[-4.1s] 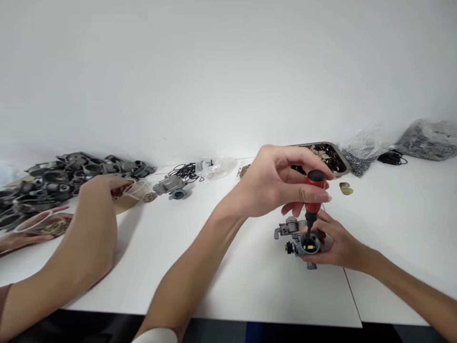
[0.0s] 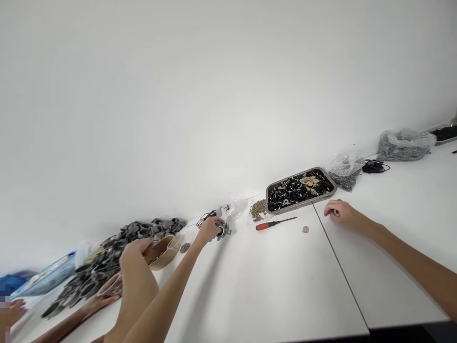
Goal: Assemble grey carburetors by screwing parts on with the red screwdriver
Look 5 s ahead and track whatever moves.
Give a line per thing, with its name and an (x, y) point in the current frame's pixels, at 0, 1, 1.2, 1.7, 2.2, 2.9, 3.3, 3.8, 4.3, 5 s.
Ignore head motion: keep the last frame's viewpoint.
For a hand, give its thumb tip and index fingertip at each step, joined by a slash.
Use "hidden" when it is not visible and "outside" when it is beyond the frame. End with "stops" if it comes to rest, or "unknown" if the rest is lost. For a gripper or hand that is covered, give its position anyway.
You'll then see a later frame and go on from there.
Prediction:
grey carburetor: (221, 229) (318, 264) (318, 264) (318, 264) (318, 264) (318, 264) (317, 264) (312, 255) (313, 237) (314, 233)
brass shaft with black lever: hidden hidden hidden hidden (275, 180) (287, 218) (278, 215) (280, 217) (290, 219) (301, 226)
left hand: (219, 229)/(226, 223) (299, 224)/(305, 222) (287, 222)/(275, 233) (284, 221)/(271, 229) (282, 219)/(271, 229) (290, 220)/(289, 216) (280, 211)/(275, 213) (281, 214)/(276, 215) (290, 218)/(284, 218) (298, 226)/(295, 226)
right hand: (333, 213)/(326, 217) (336, 211)/(328, 214) (334, 211)/(327, 215) (299, 181)/(295, 183) (274, 184)/(271, 184) (287, 219)/(284, 212) (296, 250)/(294, 255) (297, 234)/(293, 233) (303, 217)/(303, 214) (306, 214)/(307, 209)

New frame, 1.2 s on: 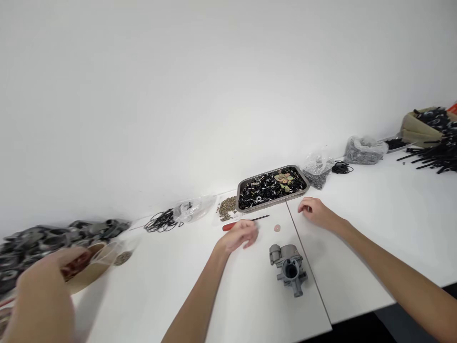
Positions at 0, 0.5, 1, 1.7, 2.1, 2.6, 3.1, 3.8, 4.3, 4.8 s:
grey carburetor: (289, 267) (289, 267) (289, 267) (289, 267) (289, 264) (284, 256) (286, 236) (287, 232) (287, 237) (287, 240)
brass shaft with black lever: hidden hidden (249, 176) (260, 217) (250, 214) (253, 216) (264, 219) (274, 226) (273, 231) (272, 235)
left hand: (260, 222)/(246, 234) (257, 220)/(241, 229) (255, 218)/(241, 229) (264, 219)/(263, 215) (253, 210)/(247, 212) (254, 213)/(248, 214) (263, 218)/(257, 218) (271, 226)/(269, 226) (271, 232)/(271, 231) (271, 235)/(272, 231)
right hand: (307, 209)/(301, 213) (276, 178)/(271, 179) (248, 180)/(245, 180) (260, 219)/(257, 211) (268, 252)/(266, 258) (270, 235)/(266, 233) (277, 216)/(277, 213) (280, 213)/(282, 208) (277, 218)/(278, 211) (276, 220)/(276, 211)

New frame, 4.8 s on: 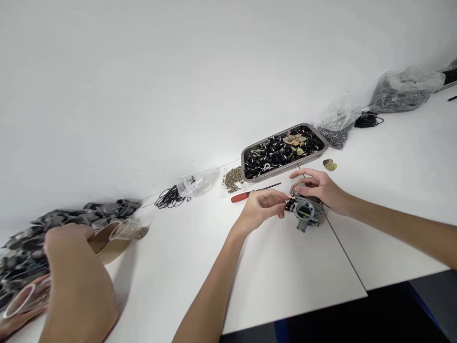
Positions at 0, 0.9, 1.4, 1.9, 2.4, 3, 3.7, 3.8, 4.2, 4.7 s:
red screwdriver: (251, 193) (251, 193) (251, 193) (251, 193) (252, 192) (236, 179) (207, 189) stops
grey carburetor: (306, 209) (307, 212) (310, 219) (313, 235) stops
brass shaft with black lever: (290, 205) (290, 210) (295, 222) (299, 243) stops
left hand: (289, 205)/(289, 201) (287, 211)/(286, 207) (297, 225)/(285, 215) (277, 210)/(278, 205) (248, 197)/(251, 190) (225, 177)/(226, 176) (191, 181)/(191, 189) (193, 181)/(192, 189) (196, 182)/(195, 189) (197, 184)/(195, 189)
right hand: (294, 187)/(292, 178) (292, 192)/(288, 180) (294, 205)/(281, 188) (290, 221)/(275, 210) (297, 178)/(295, 184) (298, 190)/(293, 188) (292, 195)/(294, 194) stops

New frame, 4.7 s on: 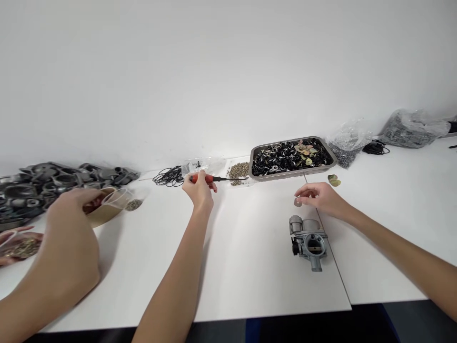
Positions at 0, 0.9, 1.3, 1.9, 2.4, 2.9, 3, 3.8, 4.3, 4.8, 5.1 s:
red screwdriver: (215, 179) (215, 179) (217, 178) (217, 179) (215, 179) (212, 178) (212, 177) (248, 179) (260, 184) stops
small copper disc: (298, 201) (313, 242) (314, 241) (314, 242) (314, 245) stops
tiny brass screw: hidden hidden hidden hidden hidden hidden hidden (288, 189) (298, 197) stops
left hand: (205, 171)/(202, 175) (205, 168)/(202, 177) (206, 170)/(204, 175) (208, 174)/(203, 177) (207, 172)/(202, 177) (201, 170)/(198, 175) (200, 169)/(197, 175) (237, 166)/(233, 175) (251, 171)/(247, 181) stops
right hand: (297, 200)/(296, 198) (311, 240)/(307, 240) (315, 241)/(303, 248) (315, 243)/(304, 245) (314, 240)/(295, 234) (297, 209)/(292, 209) (297, 208)/(293, 208) (297, 199)/(296, 192) (295, 202)/(294, 198) (296, 200)/(297, 200) (296, 200)/(298, 200)

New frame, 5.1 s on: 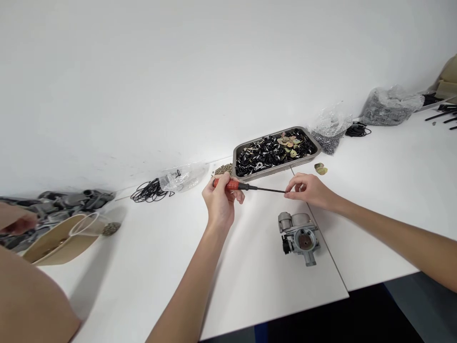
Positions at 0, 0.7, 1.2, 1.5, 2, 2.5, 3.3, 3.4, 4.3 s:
red screwdriver: (242, 186) (255, 157) (240, 160) (239, 162) (268, 183) (285, 190) (307, 202) hidden (302, 206)
grey carburetor: (300, 235) (300, 235) (300, 235) (300, 235) (301, 236) (301, 237) (308, 254) (302, 242) (301, 239)
tiny brass screw: (286, 192) (288, 191) (289, 201) (288, 213) (300, 231) (302, 228) hidden hidden hidden
left hand: (232, 173)/(228, 183) (264, 130)/(247, 139) (261, 114)/(236, 140) (247, 126)/(242, 147) (290, 133)/(287, 168) (287, 153)/(312, 182) unknown
right hand: (284, 195)/(287, 194) (286, 199)/(290, 194) (288, 212)/(291, 205) (289, 228)/(293, 217) (329, 265)/(277, 238) (323, 266)/(276, 242) (318, 261)/(282, 242) stops

